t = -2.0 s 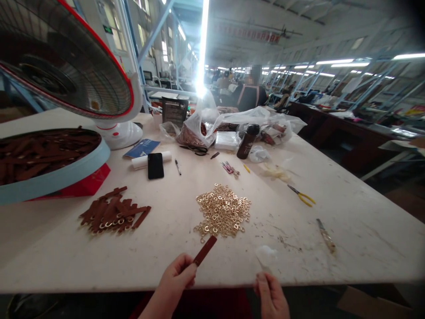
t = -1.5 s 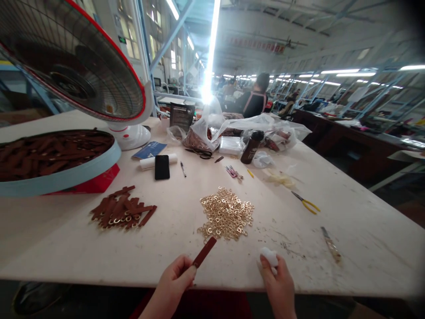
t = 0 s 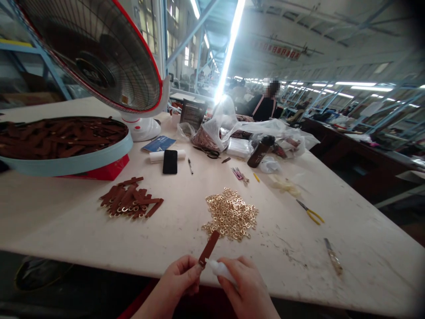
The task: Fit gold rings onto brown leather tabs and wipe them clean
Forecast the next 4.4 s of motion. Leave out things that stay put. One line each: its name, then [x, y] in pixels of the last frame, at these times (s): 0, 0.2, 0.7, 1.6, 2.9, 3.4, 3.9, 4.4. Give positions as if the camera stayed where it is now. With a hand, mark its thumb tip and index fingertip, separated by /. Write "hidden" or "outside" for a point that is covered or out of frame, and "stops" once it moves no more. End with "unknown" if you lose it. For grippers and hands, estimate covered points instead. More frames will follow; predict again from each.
brown leather tab with gold ring: [209, 248] [210, 249] [210, 255] [225, 266] hidden hidden hidden hidden
white plastic glue bottle: [221, 270] [219, 272] [251, 264] [265, 260] stops
brown leather tab: hidden hidden hidden hidden hidden hidden [168, 210] [174, 239]
left hand: [205, 262]/[197, 276] [206, 267]/[199, 279] [200, 267]/[195, 278] [214, 276]/[207, 284] [107, 166]/[111, 167] [79, 141]/[79, 144] [165, 217]/[169, 212] [185, 246]/[185, 246]
right hand: [222, 278]/[216, 269] [224, 278]/[217, 269] [248, 266]/[248, 256] [223, 277]/[215, 272] unknown

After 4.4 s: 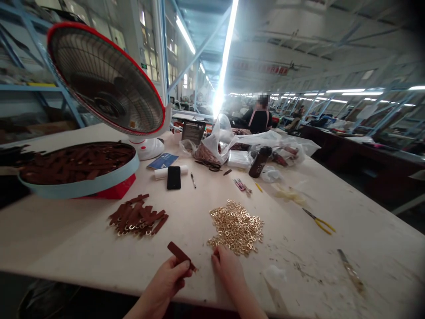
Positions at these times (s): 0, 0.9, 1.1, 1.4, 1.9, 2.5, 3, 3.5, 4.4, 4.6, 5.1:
white plastic glue bottle: [275, 276] [275, 276] [275, 276] [275, 276] [275, 276] [275, 276] [275, 276] [275, 276] [275, 276] [275, 274] [231, 284]
brown leather tab: [181, 255] [191, 272] [191, 279] [189, 271] [193, 271] [196, 271] [202, 273] [220, 268] [215, 265] stops
small gold ring: [216, 251] [213, 272] [210, 270] [208, 276] [209, 282] [209, 286] hidden hidden hidden hidden [207, 279]
left hand: [192, 262]/[192, 262] [203, 272]/[204, 276] [203, 272]/[203, 277] [203, 272]/[201, 279] [206, 278]/[206, 285] [207, 281]/[209, 289] [211, 292]/[213, 302] [214, 292]/[215, 297] [209, 276]/[204, 290] stops
right hand: [219, 256]/[215, 257] [213, 275]/[213, 280] [213, 271]/[209, 276] [211, 276]/[210, 285] [210, 283]/[208, 292] [210, 289]/[210, 298] [210, 297]/[210, 305] [216, 281]/[210, 283] unknown

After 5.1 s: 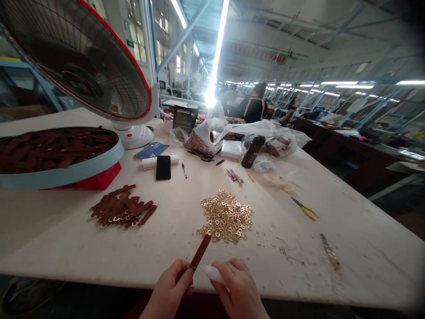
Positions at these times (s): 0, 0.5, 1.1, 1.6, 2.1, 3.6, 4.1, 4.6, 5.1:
white plastic glue bottle: [215, 274] [203, 270] [211, 273] [264, 259] stops
brown leather tab: [201, 252] [197, 249] [198, 249] [198, 249] [215, 258] hidden hidden hidden hidden
left hand: [196, 267]/[191, 279] [192, 268]/[192, 280] [192, 264]/[190, 277] [192, 259]/[187, 275] [207, 270]/[201, 286] [67, 164]/[74, 162] [71, 156]/[77, 156] [153, 261]/[160, 257] [167, 257]/[168, 258]
right hand: [215, 279]/[210, 272] [214, 275]/[207, 264] [211, 278]/[209, 270] [258, 258]/[265, 255] unknown

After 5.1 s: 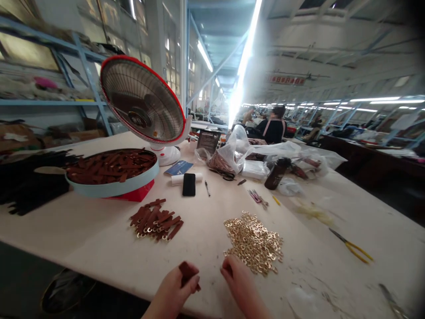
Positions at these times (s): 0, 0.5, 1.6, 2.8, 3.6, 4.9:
brown leather tab: [189, 274] [195, 276] [200, 279] [208, 285] [205, 281] [225, 303]
left hand: [198, 275]/[198, 276] [211, 276]/[208, 281] [220, 281]/[215, 287] [220, 288]/[220, 292] [219, 289]/[219, 296] unknown
right hand: [226, 270]/[224, 275] [221, 290]/[223, 299] [226, 290]/[223, 303] [223, 299]/[216, 306] [222, 298]/[214, 306] [225, 317]/[224, 314]

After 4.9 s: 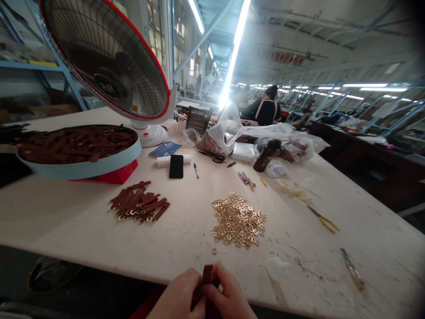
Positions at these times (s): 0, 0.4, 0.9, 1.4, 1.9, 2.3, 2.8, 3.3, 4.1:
white plastic glue bottle: [277, 269] [277, 269] [277, 269] [277, 269] [239, 274] [219, 274] [213, 268] [228, 267] [265, 265]
brown leather tab: [207, 276] [216, 262] [216, 262] [214, 254] [212, 252] [211, 251] [208, 250] [210, 250] [225, 261]
right hand: [207, 288]/[205, 285] [204, 275]/[202, 269] [210, 265]/[206, 258] [293, 288]/[306, 287] [239, 281]/[236, 270] [224, 281]/[218, 268] [222, 276]/[218, 263] [225, 273]/[223, 261] [246, 285]/[238, 280]

